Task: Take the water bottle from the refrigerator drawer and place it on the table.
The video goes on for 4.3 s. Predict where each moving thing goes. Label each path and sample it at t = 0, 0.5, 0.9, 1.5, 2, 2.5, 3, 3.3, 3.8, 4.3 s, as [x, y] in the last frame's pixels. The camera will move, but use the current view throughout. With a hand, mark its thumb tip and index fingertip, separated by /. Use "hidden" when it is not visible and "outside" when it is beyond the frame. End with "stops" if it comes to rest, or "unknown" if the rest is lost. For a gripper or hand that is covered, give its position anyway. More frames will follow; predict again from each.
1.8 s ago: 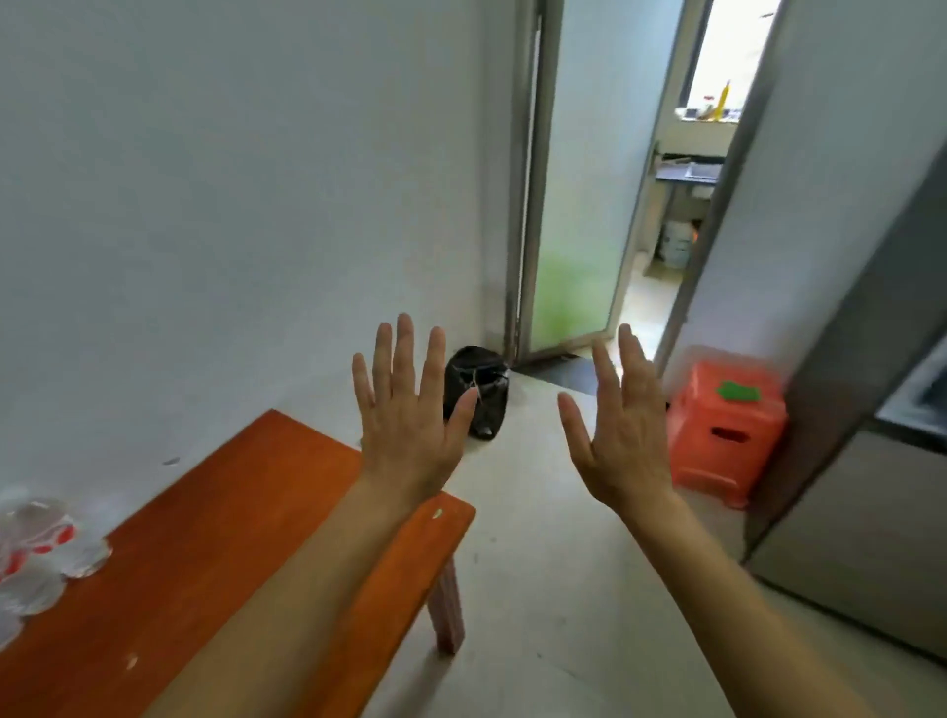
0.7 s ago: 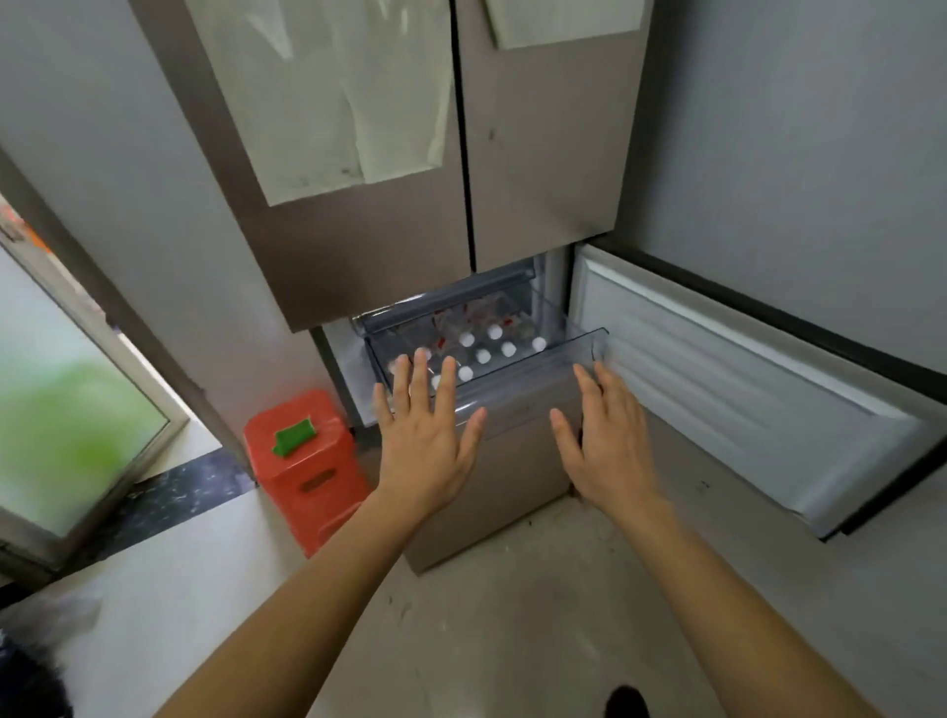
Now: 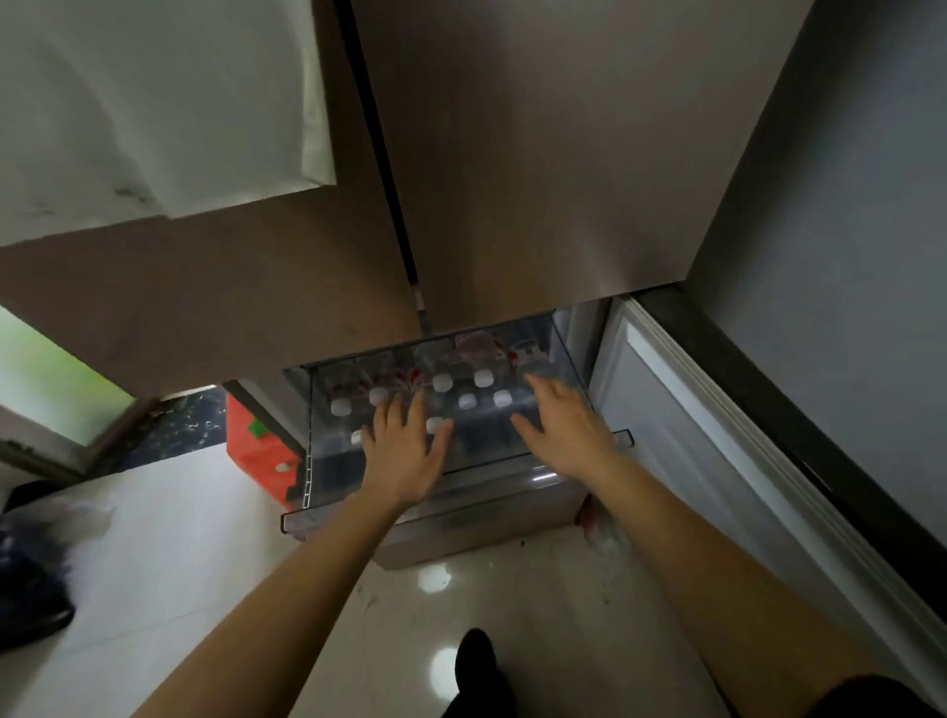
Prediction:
clear water bottle with white cap: [435, 363] [433, 370] [432, 377] [443, 431] [427, 434] [422, 430] [294, 463] [18, 641] hidden hidden
clear water bottle with white cap: [476, 357] [479, 369] [485, 375] [511, 393] [535, 410] [533, 406] [447, 406] [252, 536] hidden hidden
left hand: [447, 419]/[419, 387] [448, 390]/[448, 372] [448, 407]/[451, 389] [436, 414]/[427, 403] [438, 425]/[411, 391] [446, 441]/[406, 411] [340, 478]/[242, 428] [61, 659]/outside unknown
right hand: [515, 414]/[529, 374] [487, 399]/[476, 368] [488, 419]/[475, 391] [515, 386]/[515, 364] [516, 417]/[535, 378] [515, 427]/[533, 369] [431, 434]/[460, 356] [230, 568]/[243, 455] unknown

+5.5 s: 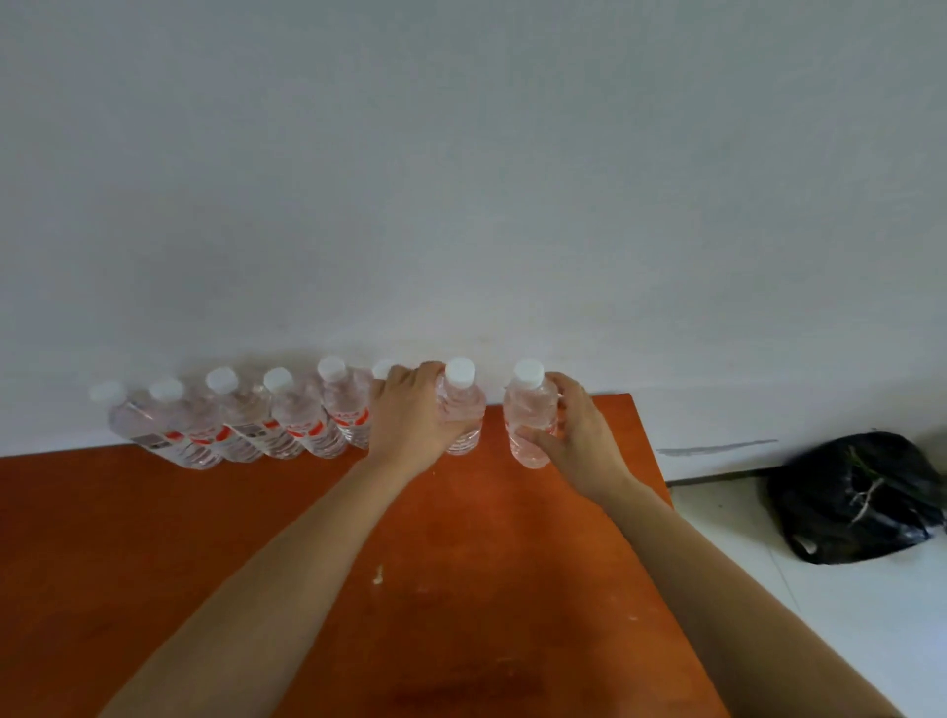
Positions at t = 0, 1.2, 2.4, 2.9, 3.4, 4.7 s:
clear water bottle with white cap: [460, 407] [439, 412] stops
clear water bottle with white cap: [531, 415] [480, 400] stops
left hand: [486, 414]/[446, 370] [428, 337]/[392, 278] unknown
right hand: [518, 431]/[542, 378] [573, 326]/[617, 253] unknown

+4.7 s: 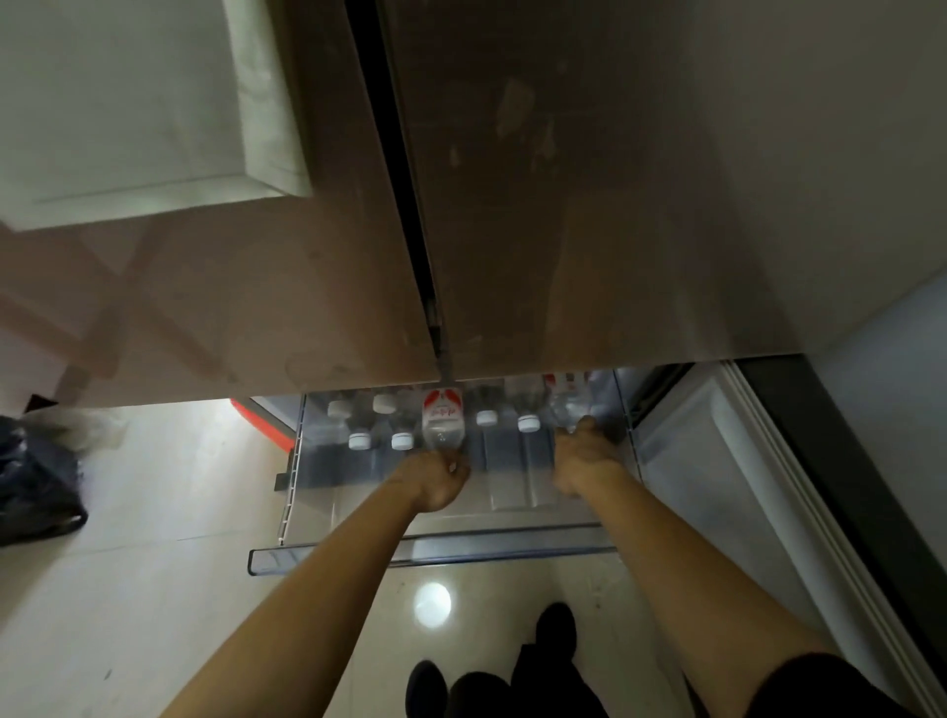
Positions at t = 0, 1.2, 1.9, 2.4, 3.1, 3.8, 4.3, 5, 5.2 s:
clear water bottle with white cap: [442, 419] [424, 473] [386, 469] outside hidden hidden hidden hidden hidden
clear water bottle with white cap: [571, 401] [579, 467] [537, 455] [47, 569] hidden hidden hidden hidden hidden
left hand: [465, 462]/[458, 463] [444, 461]/[412, 438] [425, 474]/[375, 439] outside unknown
right hand: [570, 474]/[566, 437] [571, 444]/[610, 423] [506, 473]/[554, 418] outside unknown

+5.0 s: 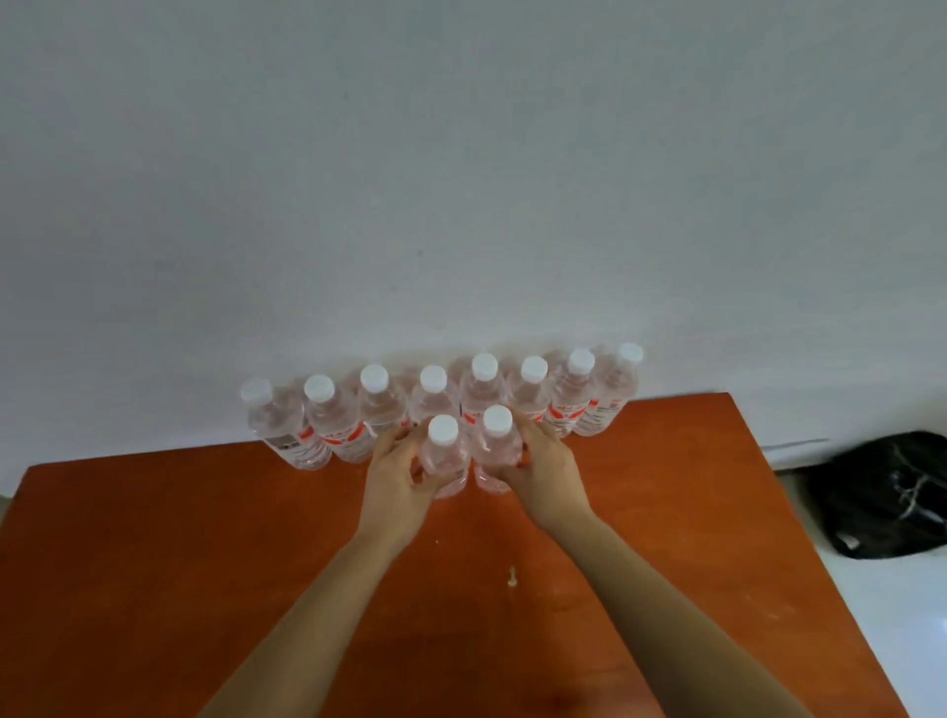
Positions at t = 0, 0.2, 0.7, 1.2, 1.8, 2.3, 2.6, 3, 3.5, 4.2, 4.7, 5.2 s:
left hand: [459, 473]/[437, 422] [455, 459]/[438, 410] [465, 457]/[438, 400] outside unknown
right hand: [488, 470]/[500, 407] [486, 455]/[505, 402] [518, 465]/[532, 399] outside unknown

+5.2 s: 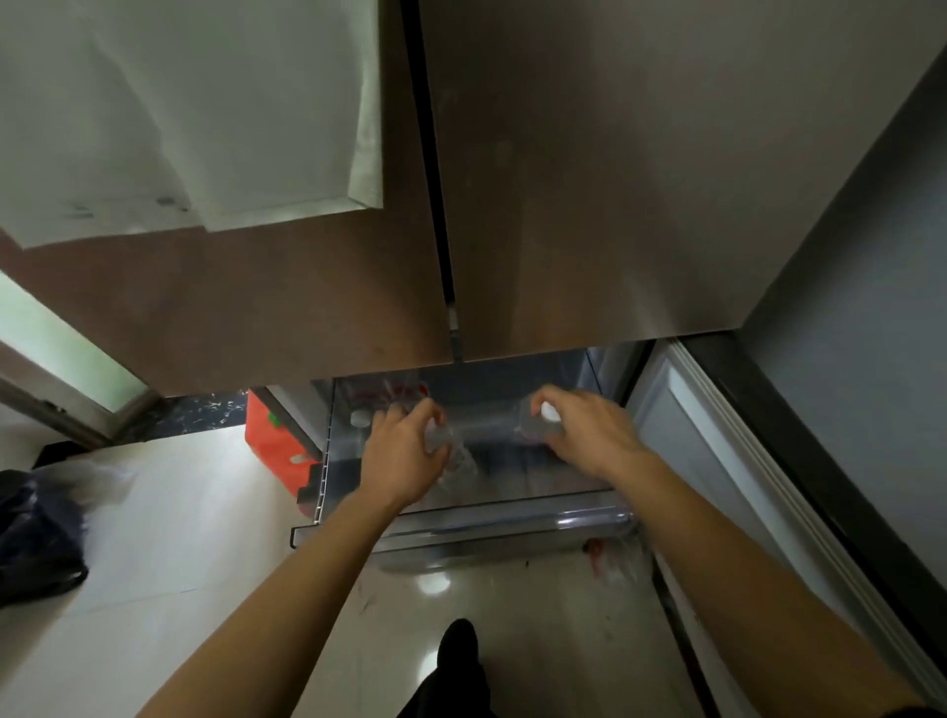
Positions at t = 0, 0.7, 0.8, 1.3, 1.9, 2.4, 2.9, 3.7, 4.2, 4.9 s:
clear water bottle with white cap: [447, 450] [450, 451] [446, 451] [287, 505] hidden hidden hidden hidden hidden hidden
clear water bottle with white cap: [536, 419] [534, 450] [528, 448] [435, 457] hidden hidden hidden hidden hidden hidden
left hand: [448, 445]/[437, 422] [473, 471]/[435, 426] [469, 468]/[425, 425] [328, 519]/[230, 477] unknown
right hand: [539, 440]/[535, 416] [510, 475]/[538, 415] [505, 468]/[538, 417] [415, 488]/[441, 399] unknown

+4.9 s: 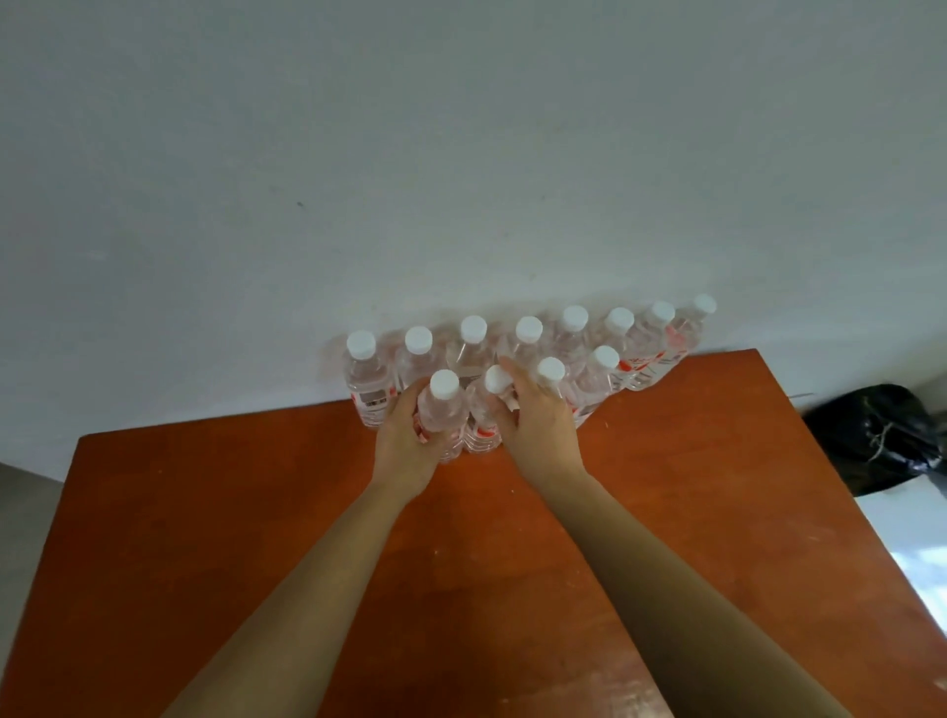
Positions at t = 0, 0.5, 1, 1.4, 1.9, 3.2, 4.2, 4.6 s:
clear water bottle with white cap: [442, 415] [494, 433] hidden hidden hidden hidden hidden hidden
clear water bottle with white cap: [487, 409] [532, 457] hidden hidden hidden hidden hidden hidden
left hand: [461, 426]/[437, 377] [546, 362]/[511, 304] unknown
right hand: [493, 393]/[501, 352] [690, 390]/[721, 333] unknown

